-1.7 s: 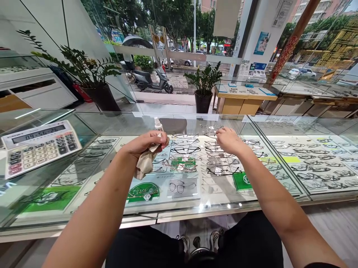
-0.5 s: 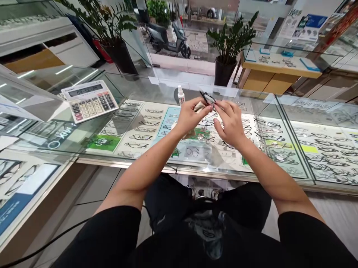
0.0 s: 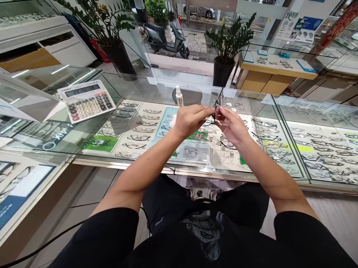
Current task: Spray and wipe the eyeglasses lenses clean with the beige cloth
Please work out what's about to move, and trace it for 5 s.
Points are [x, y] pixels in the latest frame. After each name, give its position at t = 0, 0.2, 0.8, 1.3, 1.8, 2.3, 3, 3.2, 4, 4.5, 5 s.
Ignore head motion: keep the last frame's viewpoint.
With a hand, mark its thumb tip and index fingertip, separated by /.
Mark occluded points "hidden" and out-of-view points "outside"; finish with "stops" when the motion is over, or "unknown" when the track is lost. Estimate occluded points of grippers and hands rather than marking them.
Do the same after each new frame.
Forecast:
black thin-framed eyeglasses: [217, 106] [220, 105] [226, 107] [224, 107] [217, 108] [218, 108] [238, 96] [238, 94] [236, 96] stops
beige cleaning cloth: [174, 122] [191, 126] [183, 114] [186, 115] [190, 99] [192, 108] [180, 110] [176, 111] [162, 104] stops
left hand: [208, 115]/[213, 114] [208, 114]/[216, 113] [199, 96]/[196, 97] [206, 108]/[204, 110] [206, 108]/[204, 93] [207, 116]/[214, 103] [207, 113]/[211, 98] [179, 87]/[179, 97] [163, 89]/[160, 89] [167, 91]/[170, 91] [169, 94]/[171, 93]
right hand: [219, 107]/[218, 109] [221, 107]/[222, 107] [224, 110]/[230, 114] [224, 109]/[229, 113] [218, 112]/[222, 116] [220, 112]/[220, 115] [238, 99]/[239, 103] [240, 98]/[240, 101] [237, 99]/[238, 102] stops

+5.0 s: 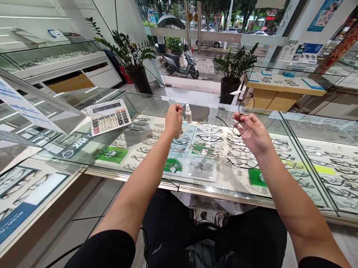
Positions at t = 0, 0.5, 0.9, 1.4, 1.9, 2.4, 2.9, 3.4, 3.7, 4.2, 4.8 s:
black thin-framed eyeglasses: [243, 115] [242, 116] [242, 116] [245, 119] [244, 120] [232, 122] [221, 132] [223, 131] [231, 124] [234, 123] [234, 123]
small white spray bottle: [188, 114] [188, 114] [188, 114] [189, 110] [197, 120] [195, 121] [207, 124] [207, 123] [214, 133] [184, 109] [188, 114]
left hand: [180, 110]/[182, 110] [181, 110]/[181, 109] [179, 110]/[182, 110] [193, 112]/[192, 108] [184, 98]/[194, 123] [185, 98]/[195, 126] [214, 123]/[209, 127] [215, 121]/[210, 124] [225, 135]/[217, 133] [190, 111]/[188, 109] [195, 119]/[192, 116]
right hand: [243, 119]/[244, 121] [243, 118]/[244, 122] [243, 119]/[244, 122] [248, 122]/[245, 123] [247, 124]/[245, 126] [232, 127]/[231, 130] [219, 135]/[219, 138] [221, 133]/[219, 136] [230, 125]/[230, 128] [233, 123]/[233, 126] [233, 123]/[233, 126]

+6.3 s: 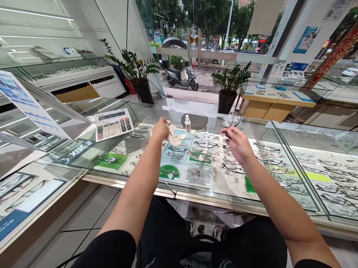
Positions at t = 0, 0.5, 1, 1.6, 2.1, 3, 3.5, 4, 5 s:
black thin-framed eyeglasses: [227, 130] [230, 127] [241, 109] [236, 96] [236, 92] [258, 81] [255, 83] [251, 86] [255, 85]
beige cleaning cloth: [175, 136] [171, 127] [206, 125] [212, 118] [209, 124] [226, 133] [229, 129] [232, 128] [235, 125]
left hand: [167, 129]/[167, 124] [163, 110]/[163, 112] [203, 88]/[198, 91] [225, 89]/[220, 94] [227, 89]/[225, 92] [247, 101]/[238, 109] [248, 104]/[237, 108] [245, 105]/[239, 107] [252, 104]/[245, 105]
right hand: [226, 130]/[227, 132] [229, 128]/[230, 131] [240, 106]/[236, 108] [233, 97]/[232, 99] [234, 95]/[233, 96] [257, 85]/[253, 90] [254, 88]/[250, 92] [254, 88]/[251, 93] [257, 86]/[253, 92]

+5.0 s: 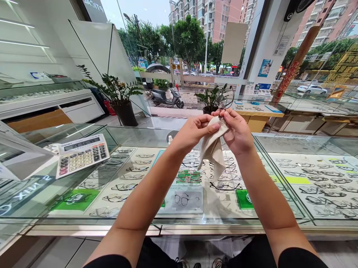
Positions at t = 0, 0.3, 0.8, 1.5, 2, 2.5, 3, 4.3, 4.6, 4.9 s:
black thin-framed eyeglasses: [223, 111] [222, 110] [220, 111] [221, 111] [222, 112] [213, 121] [208, 125] [215, 123] [213, 124] [210, 127]
beige cleaning cloth: [214, 145] [217, 143] [214, 146] [214, 143] [212, 147] [199, 138] [198, 135] [206, 134] [204, 135] [202, 135]
left hand: [223, 127]/[219, 126] [228, 129]/[227, 120] [224, 119]/[228, 124] [230, 130]/[222, 122] [220, 117]/[224, 120] [203, 103]/[202, 119] [199, 102]/[199, 119] [211, 118]/[208, 113] [216, 122]/[205, 114] [216, 115]/[206, 117]
right hand: [224, 112]/[223, 116] [226, 111]/[224, 113] [224, 112]/[224, 116] [223, 112]/[222, 115] [225, 113]/[225, 115] [216, 124]/[218, 124] [209, 127]/[210, 128] [215, 124]/[215, 127] [212, 126]/[214, 130] [207, 131]/[211, 134]

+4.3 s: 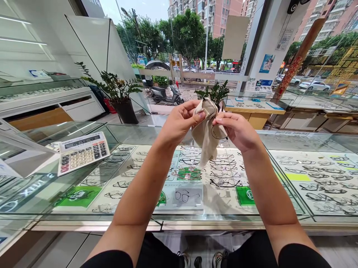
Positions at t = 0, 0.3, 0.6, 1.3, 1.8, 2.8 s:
black thin-framed eyeglasses: [215, 119] [212, 121] [209, 123] [212, 120] [209, 124] [228, 129]
beige cleaning cloth: [205, 130] [203, 132] [201, 131] [204, 132] [201, 133] [189, 127]
left hand: [210, 114]/[207, 109] [216, 119]/[204, 110] [216, 111]/[205, 113] [215, 120]/[207, 110] [202, 100]/[200, 116] [213, 130]/[213, 102]
right hand: [214, 120]/[215, 123] [211, 123]/[214, 127] [206, 127]/[211, 131] [211, 121]/[213, 127] [204, 125]/[210, 131] [224, 124]/[227, 131]

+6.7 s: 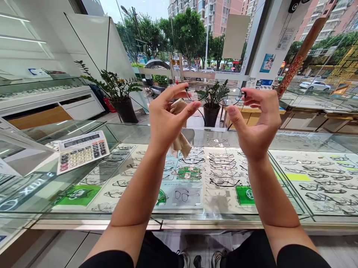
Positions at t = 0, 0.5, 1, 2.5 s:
beige cleaning cloth: [181, 130] [181, 124] [182, 118] [189, 128]
right hand: [230, 108]/[239, 93] [230, 108]/[238, 86] [230, 107]/[237, 84] [251, 99]/[239, 92]

